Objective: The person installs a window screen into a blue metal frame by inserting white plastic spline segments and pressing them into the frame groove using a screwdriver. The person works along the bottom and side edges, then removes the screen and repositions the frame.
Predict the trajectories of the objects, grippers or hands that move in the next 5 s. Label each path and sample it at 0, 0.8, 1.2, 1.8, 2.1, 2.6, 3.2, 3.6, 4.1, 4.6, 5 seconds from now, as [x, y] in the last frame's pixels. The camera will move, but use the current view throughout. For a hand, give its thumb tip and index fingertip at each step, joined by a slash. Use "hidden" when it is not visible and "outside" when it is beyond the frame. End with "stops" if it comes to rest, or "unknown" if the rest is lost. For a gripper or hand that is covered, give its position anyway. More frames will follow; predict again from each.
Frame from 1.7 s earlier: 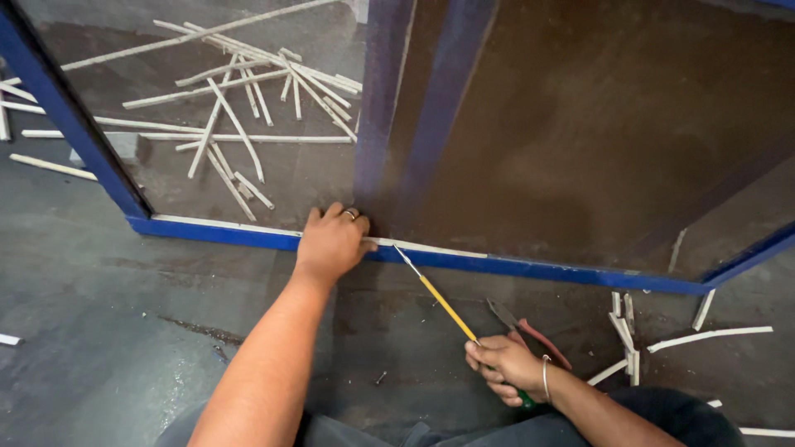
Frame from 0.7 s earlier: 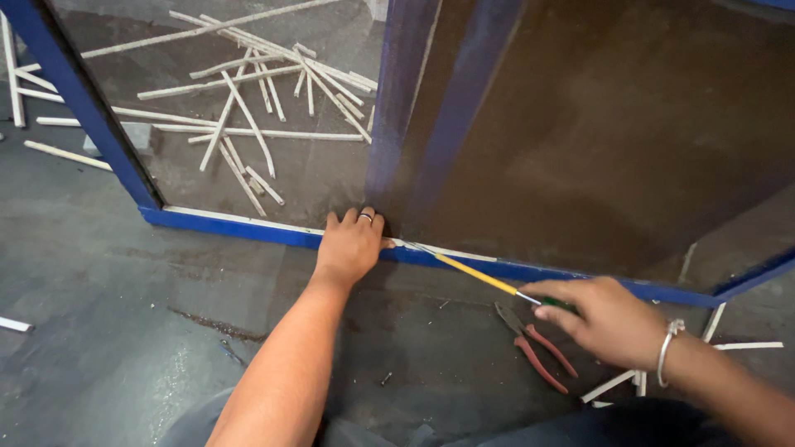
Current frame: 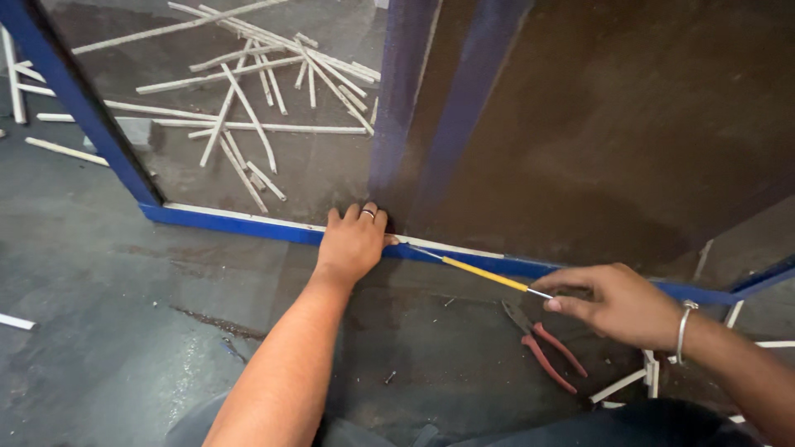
yellow screwdriver with green handle: [507, 281] [490, 273] [482, 275] [484, 284] [484, 279] [475, 269] [475, 264] [466, 263] [459, 262] [449, 259] [494, 278]
long white plastic spline strip: [334, 231] [334, 231] [334, 231] [334, 231] [334, 231] [334, 231] [365, 238] [369, 237] [383, 239] [424, 242] [427, 241]
blue metal window frame: [435, 257] [438, 258] [441, 261] [457, 267] [462, 268] [465, 264] [472, 269] [475, 269] [488, 272] [530, 285] [534, 282]
left hand: [394, 239]/[376, 222] [387, 239]/[373, 226] [388, 238]/[378, 229] [412, 248]/[403, 236] [410, 245]/[404, 238] [411, 231]/[404, 227] [197, 193]/[150, 164] [199, 194]/[153, 168] [219, 197]/[179, 173] [279, 190]/[255, 173] [279, 188]/[255, 175]
right hand: [544, 305]/[533, 283] [533, 290]/[527, 281] [517, 294]/[508, 288] [518, 293]/[509, 287] [514, 293]/[510, 282] [504, 286]/[497, 273] [513, 280]/[507, 260] [502, 284]/[499, 268] [484, 277]/[480, 262] [491, 288]/[488, 271] [540, 308]/[538, 294]

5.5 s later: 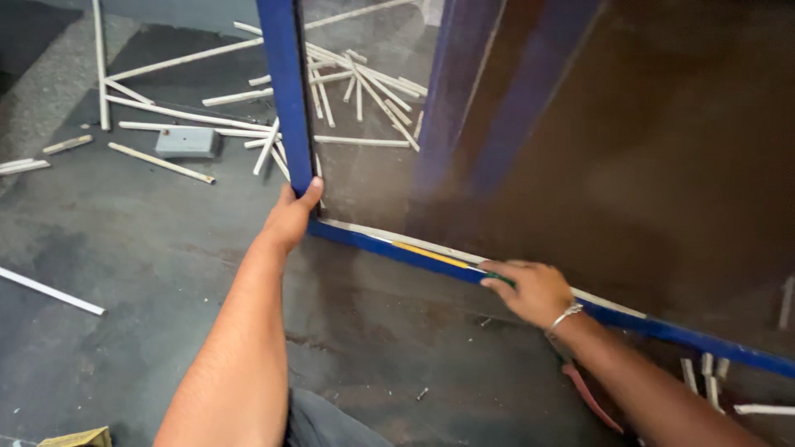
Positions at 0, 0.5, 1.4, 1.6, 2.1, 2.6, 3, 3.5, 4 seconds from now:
yellow screwdriver with green handle: [450, 261] [392, 224] [387, 225] [368, 209] [469, 275] outside [745, 307] [744, 300] [747, 297]
long white plastic spline strip: [462, 256] [459, 251] [454, 244] [447, 245] [470, 250] stops
left hand: [318, 180]/[303, 181] [320, 180]/[303, 182] [326, 176]/[310, 177] [325, 176]/[310, 178] [327, 180]/[303, 181] [354, 212]/[338, 235] [375, 213]/[380, 226] [379, 212]/[386, 226] [385, 205]/[397, 221]
right hand: [485, 282]/[483, 265] [425, 235]/[430, 226] [422, 234]/[424, 225] [395, 202]/[404, 194] [484, 309]/[491, 302] [696, 309]/[699, 307] [655, 316]/[685, 322] [653, 316]/[679, 313] [665, 309]/[688, 307]

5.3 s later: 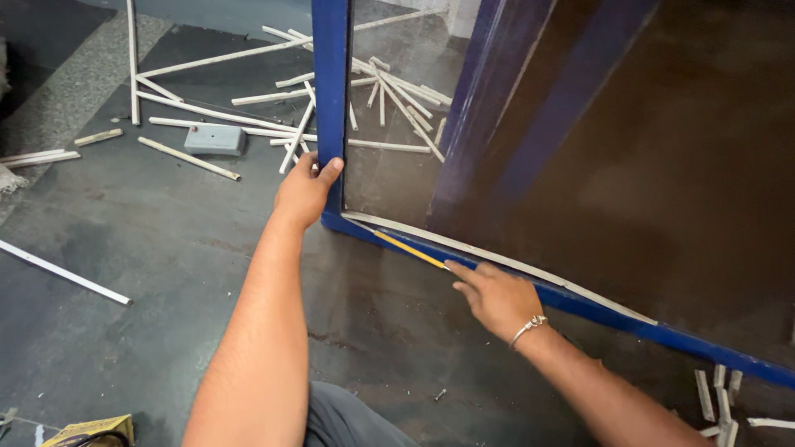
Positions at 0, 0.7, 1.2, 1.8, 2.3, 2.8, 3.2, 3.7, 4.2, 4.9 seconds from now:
yellow screwdriver with green handle: [426, 258] [403, 270] [382, 187] [419, 259] [403, 294] [380, 303] [376, 288] [514, 342] [475, 310] [466, 268]
blue metal window frame: [594, 312] [595, 314] [589, 310] [596, 312] [597, 313] [597, 314] [598, 313] [584, 308] [581, 307] [567, 295]
left hand: [340, 163]/[323, 157] [340, 162]/[320, 158] [339, 162]/[320, 157] [341, 162]/[318, 156] [340, 162]/[321, 158] [342, 161]/[323, 159] [340, 156]/[317, 151] [421, 213]/[372, 209] [476, 315]/[462, 307] [465, 271]/[453, 265]
right hand: [458, 289]/[449, 266] [425, 306]/[428, 290] [406, 188]/[422, 184] [452, 293]/[448, 272] [420, 342]/[417, 309] [401, 344]/[385, 336] [387, 316]/[370, 311] [544, 385]/[522, 383] [627, 320]/[647, 305] [633, 315]/[646, 302]

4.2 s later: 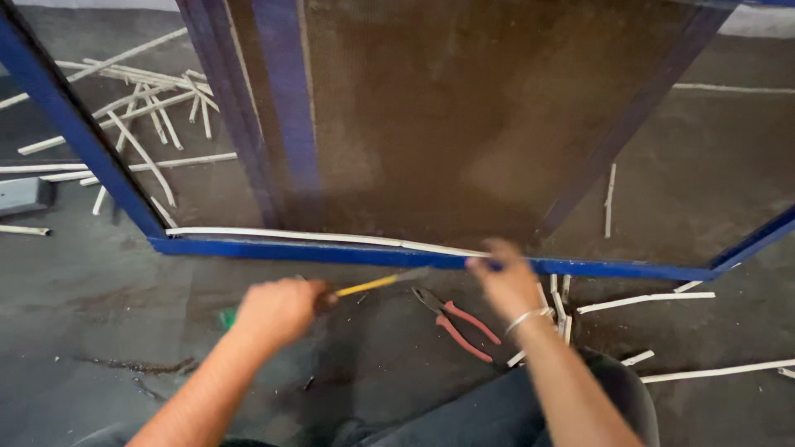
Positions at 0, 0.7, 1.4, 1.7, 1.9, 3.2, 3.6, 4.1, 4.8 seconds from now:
yellow screwdriver with green handle: [335, 293] [325, 256] [375, 236] [373, 245] [383, 235] [380, 244] [417, 228] [383, 242] [392, 241]
left hand: [334, 298]/[325, 294] [323, 259]/[314, 256] [356, 240]/[362, 241] [372, 247]/[366, 246] [374, 238]/[376, 239] [382, 245]/[379, 244] [412, 229]/[407, 233] [387, 242]/[381, 242] [396, 240]/[391, 239]
right hand: [470, 260]/[487, 242] [493, 253]/[500, 239] [489, 252]/[495, 239] [488, 254]/[493, 241] stops

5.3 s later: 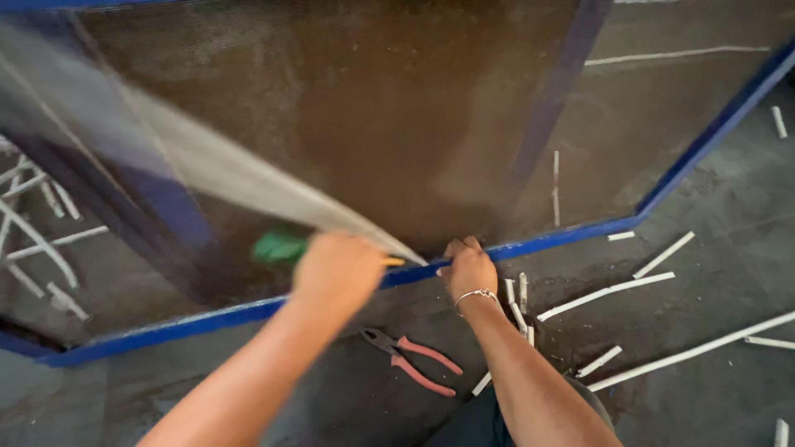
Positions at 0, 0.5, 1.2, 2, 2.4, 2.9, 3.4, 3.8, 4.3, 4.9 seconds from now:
yellow screwdriver with green handle: [360, 257] [345, 266] [317, 297] [318, 289] [319, 289] [319, 288] [322, 285] [331, 341] stops
long white plastic spline strip: [236, 176] [360, 104] [590, 201] [613, 194] [617, 238] [610, 191] [593, 270] [574, 316] stops
blue metal window frame: [379, 282] [379, 281] [368, 283] [367, 281] [368, 281] [366, 282] [377, 277] [380, 285] [299, 298] [221, 321]
left hand: [368, 263]/[365, 261] [336, 273]/[335, 270] [296, 292]/[296, 281] [325, 294]/[300, 275] [325, 297]/[301, 278] [325, 295]/[300, 282] [326, 292]/[306, 276] [271, 306]/[240, 270] outside outside
right hand: [442, 273]/[448, 259] [409, 260]/[421, 239] [493, 227]/[498, 237] [497, 227]/[500, 223] [499, 239]/[501, 238] [495, 226]/[501, 230] [560, 247]/[590, 268] [402, 287]/[406, 249] [93, 248]/outside [62, 183]/outside

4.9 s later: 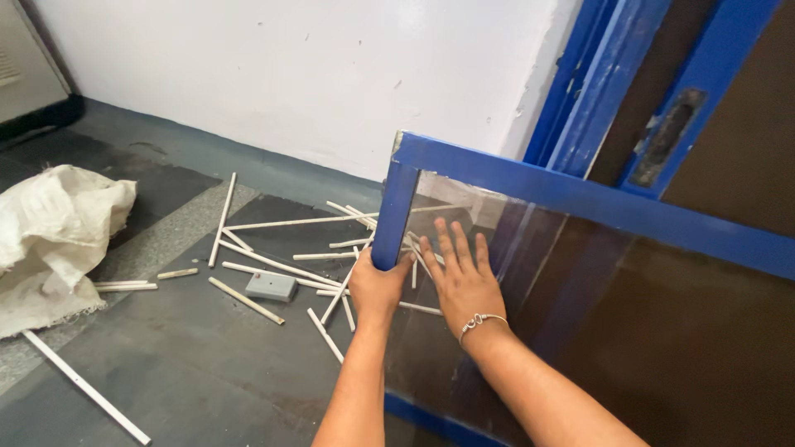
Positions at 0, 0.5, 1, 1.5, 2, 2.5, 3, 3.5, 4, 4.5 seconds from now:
blue metal window frame: [491, 441] [492, 444] outside outside outside outside outside outside outside outside
brown mesh screen sheet: [646, 372] [646, 372] [663, 379] [668, 382] [667, 386] [681, 403] [726, 428] [793, 445] [730, 425] outside
left hand: [413, 254]/[392, 255] [411, 252]/[391, 257] [405, 251]/[393, 258] [400, 251]/[392, 257] [397, 250]/[388, 252] [396, 249]/[392, 251] [390, 244]/[389, 249] [393, 242]/[360, 218] [730, 258]/[722, 199] [701, 247]/[665, 202]
right hand: [449, 278]/[423, 236] [454, 261]/[467, 207] [488, 201]/[489, 191] [483, 216]/[489, 212] [486, 224]/[492, 225] [509, 344]/[514, 353] outside/[513, 446] outside [742, 291]/[724, 305] outside

